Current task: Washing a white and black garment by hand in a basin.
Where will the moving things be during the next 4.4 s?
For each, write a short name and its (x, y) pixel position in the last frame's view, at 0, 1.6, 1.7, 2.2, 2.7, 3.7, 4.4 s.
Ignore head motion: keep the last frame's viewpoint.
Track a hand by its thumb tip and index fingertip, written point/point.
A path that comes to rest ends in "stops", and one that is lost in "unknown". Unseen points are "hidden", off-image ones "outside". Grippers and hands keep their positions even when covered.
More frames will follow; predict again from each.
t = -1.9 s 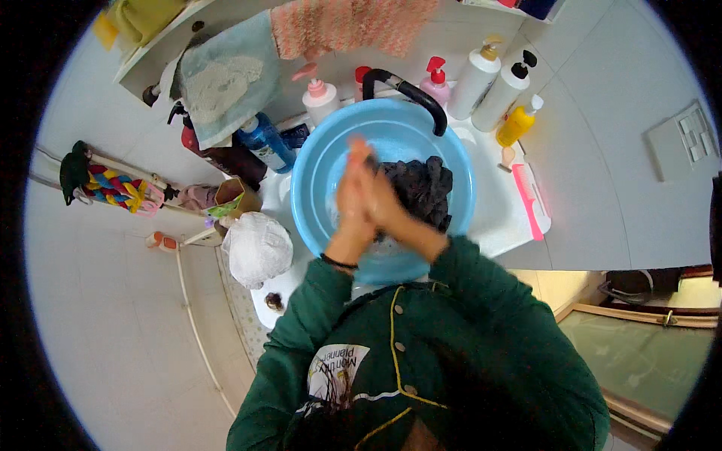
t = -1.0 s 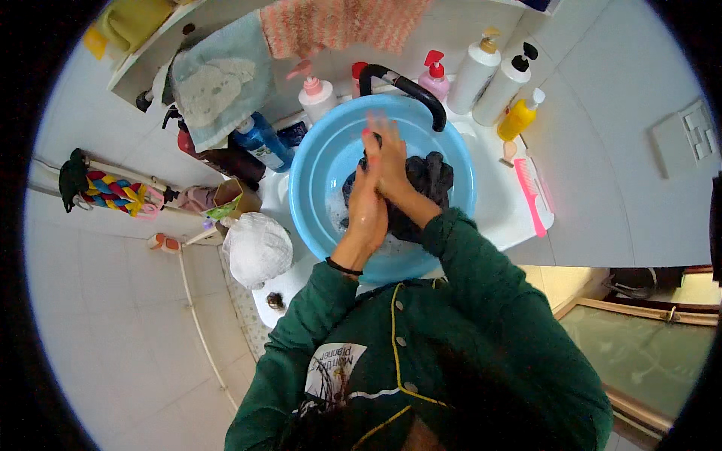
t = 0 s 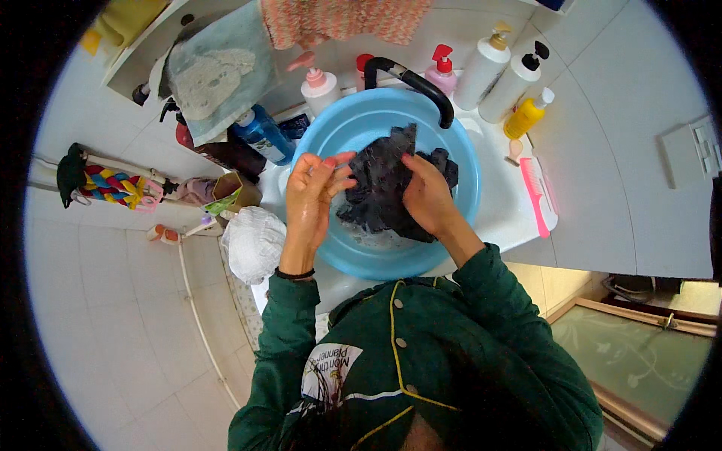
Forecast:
dark grey-black garment: (389, 186) (398, 196) (403, 197) (397, 197) (380, 190) (382, 200) (375, 190)
left hand: (337, 159)/(333, 165) (349, 175)/(338, 173) (390, 176)/(378, 162) (381, 159)/(392, 155) (309, 137)/(333, 131) (347, 152)/(349, 147) (321, 144)/(337, 142)
right hand: (406, 152)/(389, 147) (434, 156)/(449, 146) (426, 170)/(433, 159) (399, 173)/(395, 151) (404, 167)/(401, 154) (402, 171)/(406, 169) (402, 155)/(394, 151)

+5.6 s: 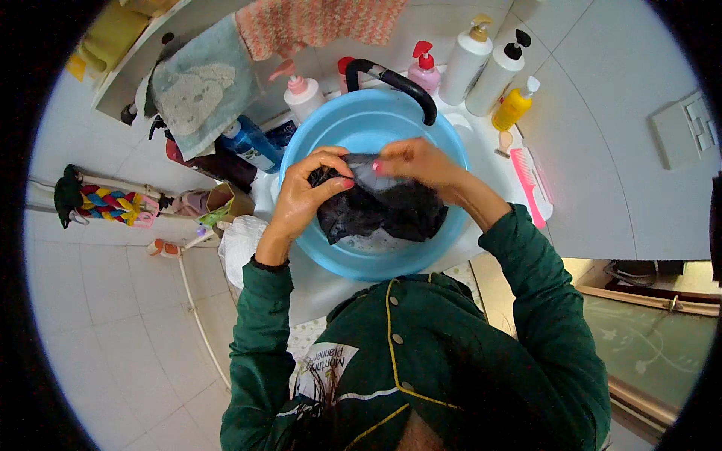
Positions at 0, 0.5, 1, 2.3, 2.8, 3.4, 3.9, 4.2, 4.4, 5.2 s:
dark grey-black garment: (378, 203) (368, 202) (369, 196) (380, 196) (374, 189) (404, 191) (403, 188) (401, 197) (408, 189) (388, 197)
left hand: (348, 181)/(346, 171) (311, 163)/(312, 159) (331, 163)/(331, 156) (358, 244)/(369, 237) (361, 226)/(358, 226) (345, 166)/(366, 161) (344, 160)/(359, 149) (354, 155)/(367, 138) (357, 156)/(371, 140) (332, 142)/(344, 155)
right hand: (379, 159)/(375, 169) (378, 193)/(379, 167) (386, 157)/(377, 150) (384, 245)/(380, 239) (388, 224)/(386, 219) (347, 168)/(347, 176) (337, 164)/(336, 143) (354, 139)/(354, 116) (346, 157)/(342, 135) (377, 163)/(379, 149)

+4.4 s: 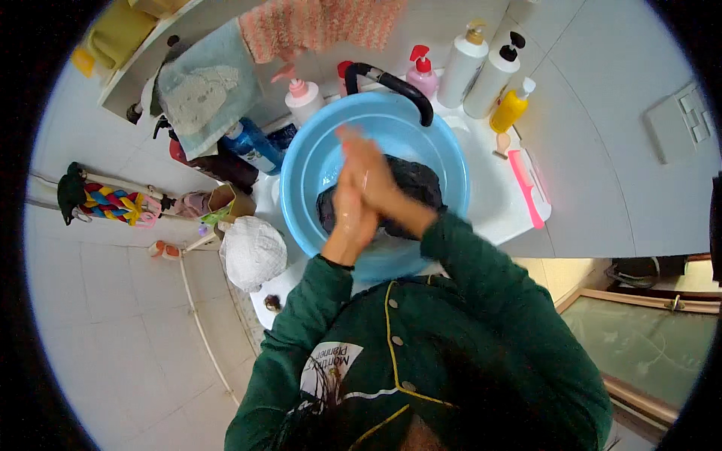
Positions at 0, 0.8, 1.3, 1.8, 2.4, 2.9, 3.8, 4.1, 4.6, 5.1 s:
dark grey-black garment: (404, 189) (384, 198) (376, 193) (379, 185) (392, 176) (379, 175) (373, 182) (371, 191) (356, 193) (351, 202)
left hand: (352, 158)/(366, 142) (328, 144)/(339, 157) (356, 165)/(358, 155) (323, 165)/(333, 154) (345, 221)/(338, 215) (314, 197)/(300, 174) (306, 181)/(309, 181) (326, 176)/(323, 158) (296, 175)/(289, 157) (313, 176)/(317, 144)
right hand: (341, 159)/(338, 137) (373, 164)/(374, 151) (389, 159)/(379, 163) (428, 131)/(412, 126) (442, 107)/(423, 107) (457, 106)/(440, 103) (416, 137)/(406, 123) (399, 141)/(384, 131) (360, 252)/(350, 245) (363, 195)/(366, 163)

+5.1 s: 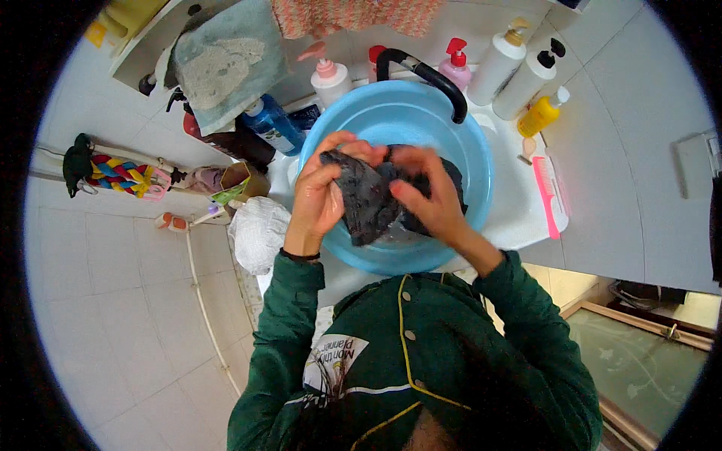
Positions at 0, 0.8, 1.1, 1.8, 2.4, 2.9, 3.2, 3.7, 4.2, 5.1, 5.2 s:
dark grey-black garment: (378, 194) (389, 188) (398, 186) (391, 185) (412, 196) (422, 188) (421, 187) (420, 186) (406, 187) (393, 181) (394, 179)
left hand: (341, 163)/(348, 130) (335, 167)/(336, 152) (373, 235)/(377, 228) (331, 148)/(340, 136) (389, 153)/(410, 160) (401, 157)/(395, 157) (369, 143)/(378, 129) (357, 144)/(369, 126) (367, 144)/(380, 157) (322, 149)/(329, 143) (318, 150)/(324, 143)
right hand: (392, 188)/(397, 155) (427, 153)/(423, 140) (412, 237)/(411, 237) (430, 148)/(420, 145) (386, 136)/(393, 142) (361, 156)/(367, 138) (366, 164)/(363, 135) (380, 121)/(379, 103) (401, 138)/(402, 130) (446, 146)/(438, 135) (455, 146)/(449, 135)

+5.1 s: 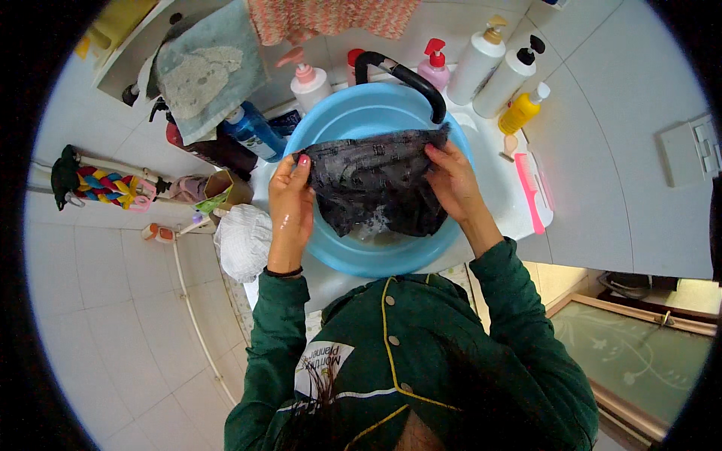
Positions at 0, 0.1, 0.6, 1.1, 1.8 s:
dark grey-black garment: (376, 183) (376, 181) (379, 193) (385, 183) (391, 202)
left hand: (304, 153)/(311, 147) (300, 154)/(306, 147) (362, 204)/(356, 169) (370, 192)/(361, 174) (385, 233)/(374, 189)
right hand: (427, 146)/(419, 135) (436, 146)/(430, 135) (393, 218)/(390, 170) (394, 175)/(393, 151) (395, 238)/(393, 180)

